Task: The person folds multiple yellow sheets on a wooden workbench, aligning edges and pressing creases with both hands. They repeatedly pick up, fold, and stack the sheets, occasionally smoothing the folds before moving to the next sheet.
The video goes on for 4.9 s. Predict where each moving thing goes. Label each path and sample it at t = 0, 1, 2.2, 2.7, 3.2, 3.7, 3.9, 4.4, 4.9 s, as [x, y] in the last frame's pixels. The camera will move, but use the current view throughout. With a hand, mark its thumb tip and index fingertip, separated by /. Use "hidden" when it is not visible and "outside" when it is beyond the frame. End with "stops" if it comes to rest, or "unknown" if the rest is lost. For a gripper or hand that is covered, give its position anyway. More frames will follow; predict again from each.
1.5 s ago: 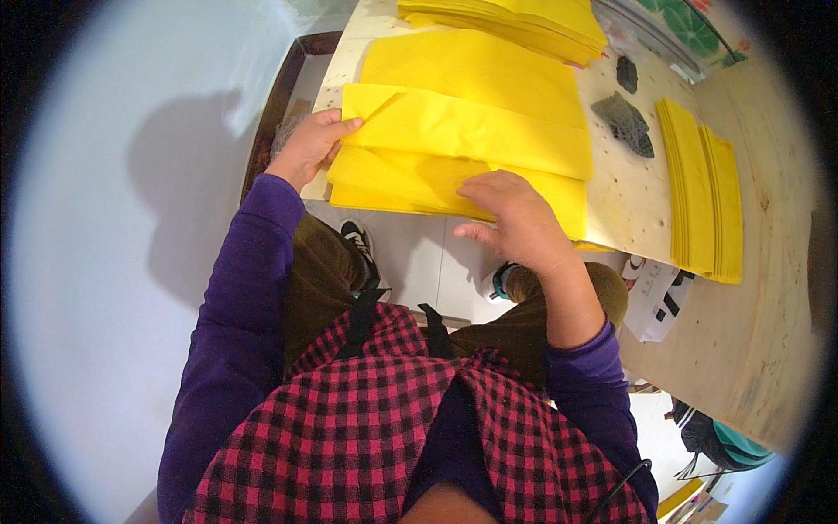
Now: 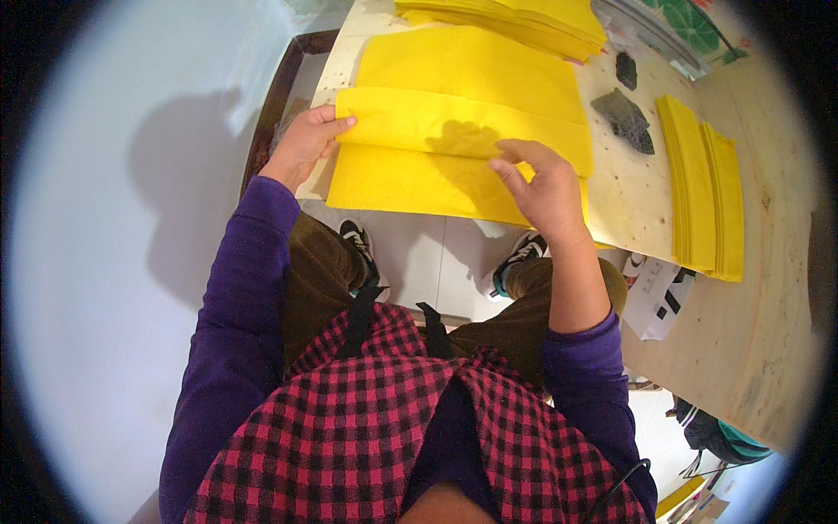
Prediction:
stack of yellow sheets: [461, 124] [469, 131] [469, 130] [472, 131] [466, 131] [470, 134] stops
left hand: [354, 114]/[361, 116] [347, 122]/[353, 125] [329, 98]/[354, 118] [324, 95]/[355, 116] [350, 126]/[355, 121] [333, 149]/[347, 133] [326, 162]/[353, 143] [344, 159]/[354, 157] [344, 139]/[349, 143]
right hand: [493, 162]/[505, 147] [622, 106]/[626, 112] [570, 176]/[570, 153] [578, 197]/[562, 176] [587, 156]/[601, 125] [575, 172]/[601, 119] [571, 178]/[592, 123] [575, 201]/[569, 189] [576, 172]/[575, 171]

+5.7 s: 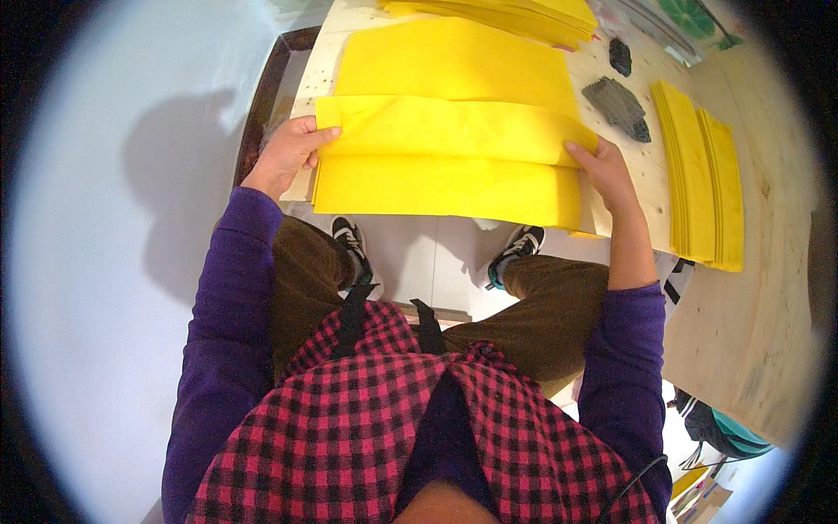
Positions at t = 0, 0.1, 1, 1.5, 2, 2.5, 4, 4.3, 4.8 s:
left hand: [338, 129]/[342, 132] [340, 136]/[344, 133] [334, 122]/[341, 126] [341, 143]/[348, 123] [339, 136]/[343, 125] [330, 145]/[335, 133] [338, 155]/[353, 135] [325, 127]/[335, 112] [322, 121]/[327, 113]
right hand: [566, 143]/[565, 138] [569, 142]/[567, 139] [588, 128]/[572, 135] [547, 138]/[564, 95] [520, 198]/[525, 176] [571, 164]/[593, 115] [573, 185]/[567, 165] [581, 149]/[579, 141] [576, 148]/[571, 143]

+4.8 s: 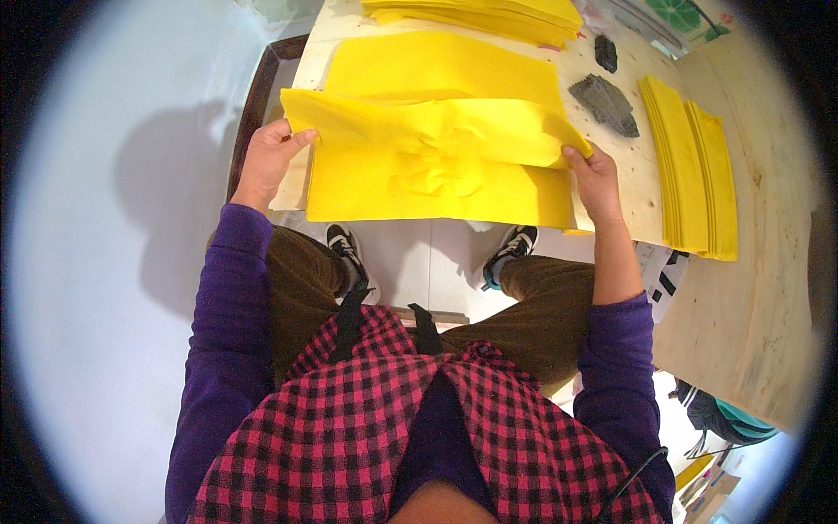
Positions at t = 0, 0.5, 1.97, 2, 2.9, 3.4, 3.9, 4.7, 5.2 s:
left hand: [313, 132]/[317, 124] [318, 133]/[321, 132] [320, 123]/[324, 120] [320, 123]/[325, 120] [326, 127]/[331, 125] [326, 129]/[329, 129] [330, 125]/[325, 129] [338, 123]/[334, 125] [337, 124]/[333, 125]
right hand: [564, 148]/[559, 143] [557, 152]/[553, 152] [562, 141]/[559, 145] [561, 141]/[558, 145] [561, 146]/[566, 151] [556, 145]/[567, 150] [555, 144]/[566, 136] [594, 114]/[595, 117] [389, 127]/[432, 93]

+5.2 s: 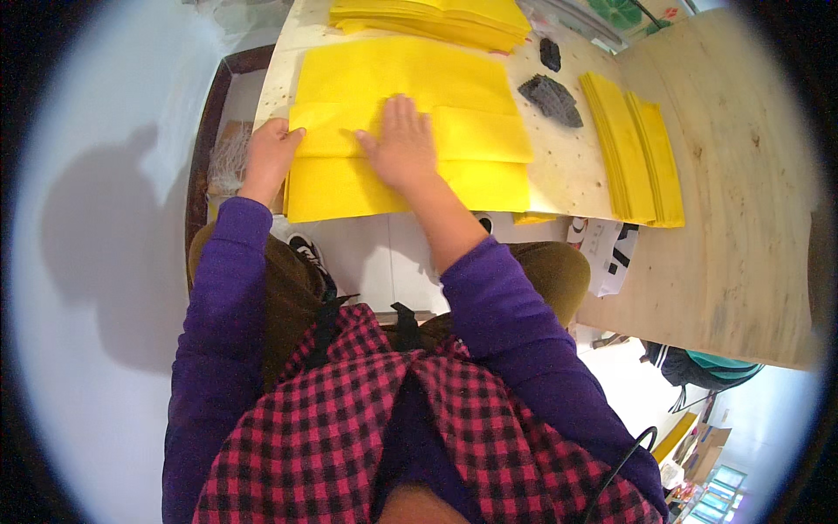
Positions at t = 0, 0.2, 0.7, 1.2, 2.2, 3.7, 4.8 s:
left hand: [300, 131]/[295, 133] [300, 132]/[295, 133] [276, 113]/[260, 100] [437, 147]/[429, 114] [347, 135]/[332, 105] [305, 135]/[308, 138] [305, 85]/[307, 88]
right hand: [355, 130]/[392, 97] [437, 138]/[476, 109] [465, 136]/[503, 114] unknown

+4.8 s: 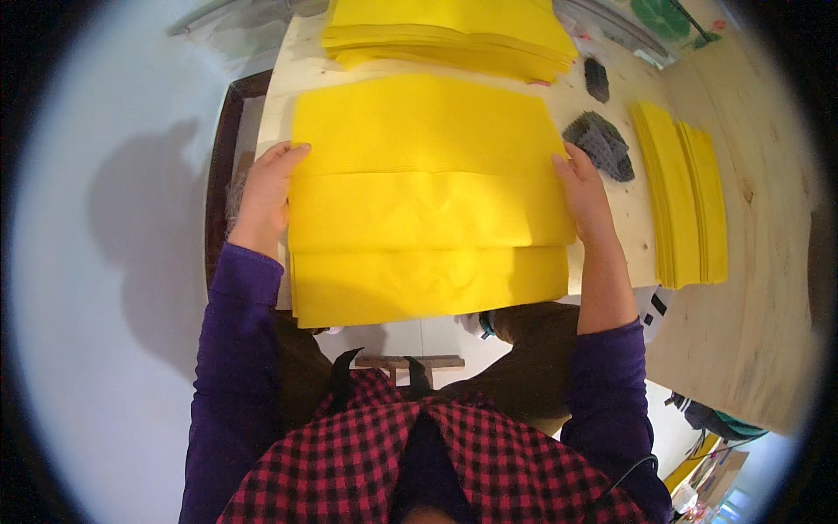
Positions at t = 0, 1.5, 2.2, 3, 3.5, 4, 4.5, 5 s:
left hand: [307, 144]/[312, 143] [305, 128]/[306, 127] [300, 128]/[300, 128] [308, 132]/[309, 124] [309, 134]/[311, 130] [313, 134]/[315, 129] [309, 154]/[311, 143] [307, 165]/[314, 151]
right hand: [556, 155]/[563, 147] [556, 134]/[556, 129] [552, 139]/[548, 129] [559, 136]/[553, 128] [562, 138]/[558, 130] [435, 210]/[421, 170] [560, 154]/[568, 133] [553, 147]/[565, 113]

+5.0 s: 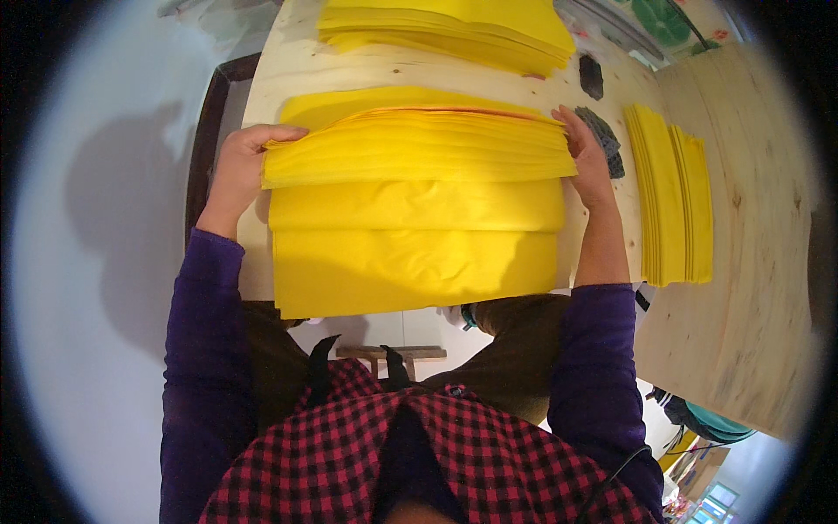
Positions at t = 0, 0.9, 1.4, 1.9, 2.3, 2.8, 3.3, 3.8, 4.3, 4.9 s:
left hand: [292, 149]/[301, 134] [276, 138]/[284, 126] [281, 146]/[288, 138] [284, 151]/[291, 140] [243, 111]/[258, 88] [274, 199]/[293, 181] [263, 115]/[295, 123] [285, 117]/[302, 122] [290, 120]/[308, 121] [286, 118]/[296, 117]
right hand: [548, 141]/[561, 108] [552, 146]/[549, 135] [551, 166]/[550, 158] [549, 172]/[548, 168] [547, 171]/[546, 167] stops

